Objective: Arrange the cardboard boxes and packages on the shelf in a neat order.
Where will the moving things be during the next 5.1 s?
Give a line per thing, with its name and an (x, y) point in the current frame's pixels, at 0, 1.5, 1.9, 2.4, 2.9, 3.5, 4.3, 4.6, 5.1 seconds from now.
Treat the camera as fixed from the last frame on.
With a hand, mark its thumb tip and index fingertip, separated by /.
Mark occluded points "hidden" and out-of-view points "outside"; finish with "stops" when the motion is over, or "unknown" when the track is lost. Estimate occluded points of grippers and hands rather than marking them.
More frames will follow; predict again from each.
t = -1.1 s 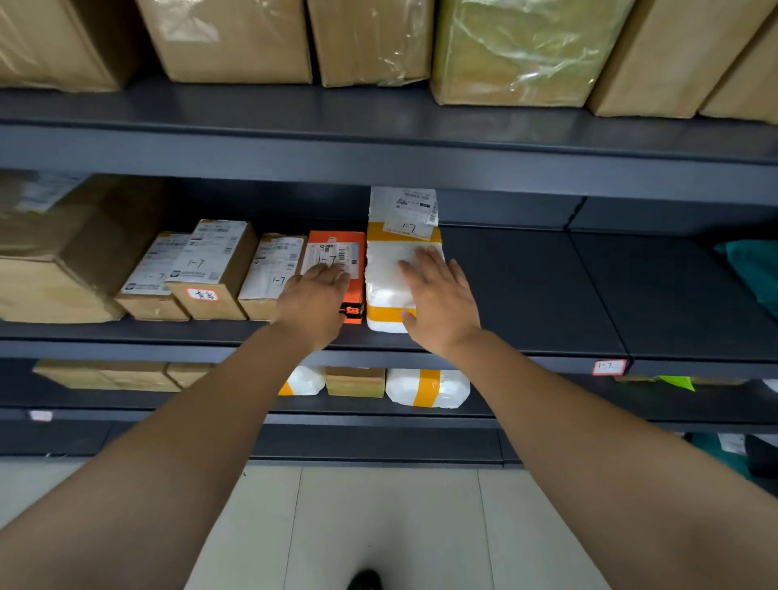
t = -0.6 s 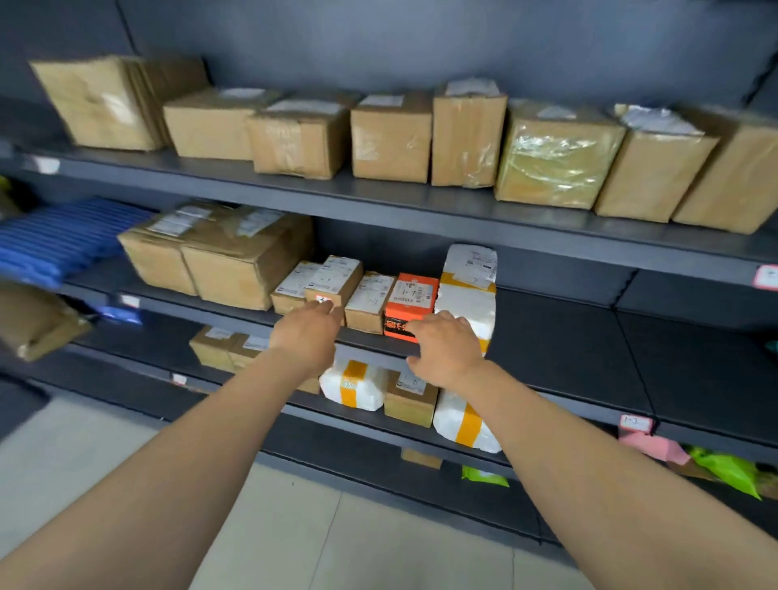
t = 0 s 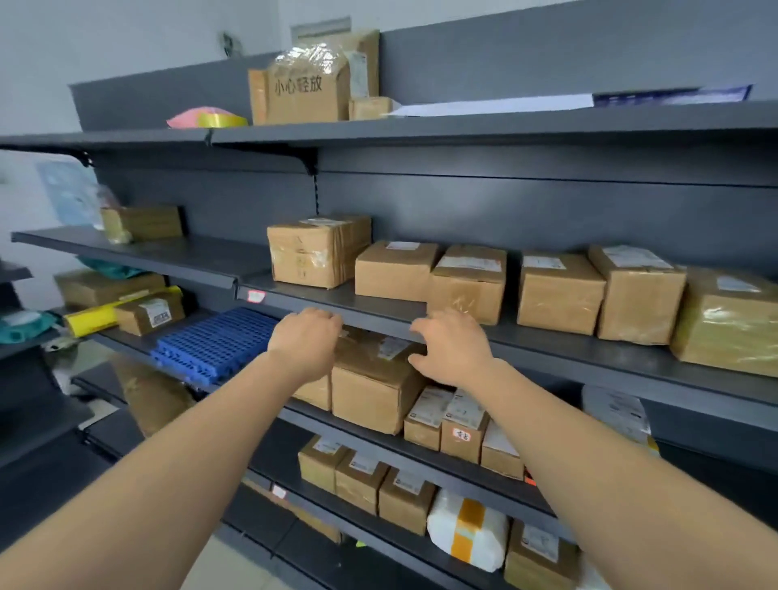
large taped cardboard box with printed symbols: (317, 251) (317, 250) (315, 250) (386, 230) stops
small cardboard box with white label: (559, 292) (559, 292) (559, 292) (559, 292) (554, 288) (520, 288) (529, 299) (524, 289) (524, 289)
tall narrow taped cardboard box: (637, 294) (637, 294) (637, 294) (637, 294) (637, 294) (637, 294) (637, 294) (643, 296) (613, 295)
cardboard box wrapped in yellowish tape: (727, 320) (727, 320) (727, 320) (727, 320) (727, 320) (727, 320) (745, 320) (737, 320) (708, 313)
left hand: (328, 344)/(336, 329) (319, 256)/(327, 227) (324, 256)/(332, 222) (392, 287)/(412, 250) (466, 306)/(478, 261) (439, 299)/(457, 259) (585, 298)/(585, 246) (639, 303)/(643, 257) (592, 297)/(605, 264)
right hand: (407, 351)/(411, 328) (359, 279)/(370, 257) (366, 281)/(379, 251) (461, 302)/(480, 256) (534, 314)/(547, 261) (503, 304)/(513, 260) (732, 342)/(744, 279) (761, 345)/(763, 291) (720, 328)/(724, 282)

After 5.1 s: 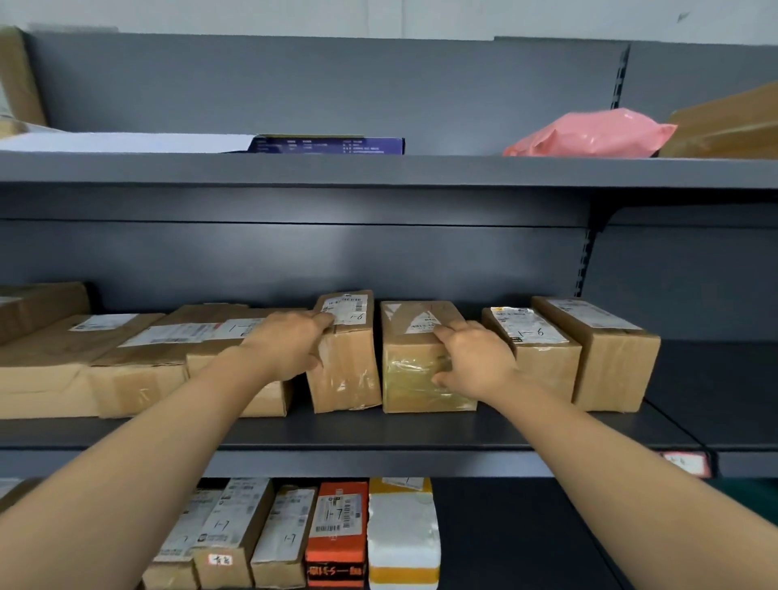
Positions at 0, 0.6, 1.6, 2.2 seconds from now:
tall narrow taped cardboard box: (344, 352) (328, 354) stops
cardboard box wrapped in yellowish tape: (425, 356) (408, 357) stops
small narrow cardboard box with large label: (535, 353) (535, 353) (526, 360) (485, 360)
long narrow cardboard box with label: (602, 353) (602, 353) (581, 354) (544, 354)
left hand: (316, 362)/(330, 319) (298, 364)/(314, 321) (516, 386)/(505, 320) (466, 379)/(471, 316)
right hand: (430, 374)/(430, 324) (413, 372)/(414, 321) (608, 378)/(599, 313) (565, 375)/(559, 310)

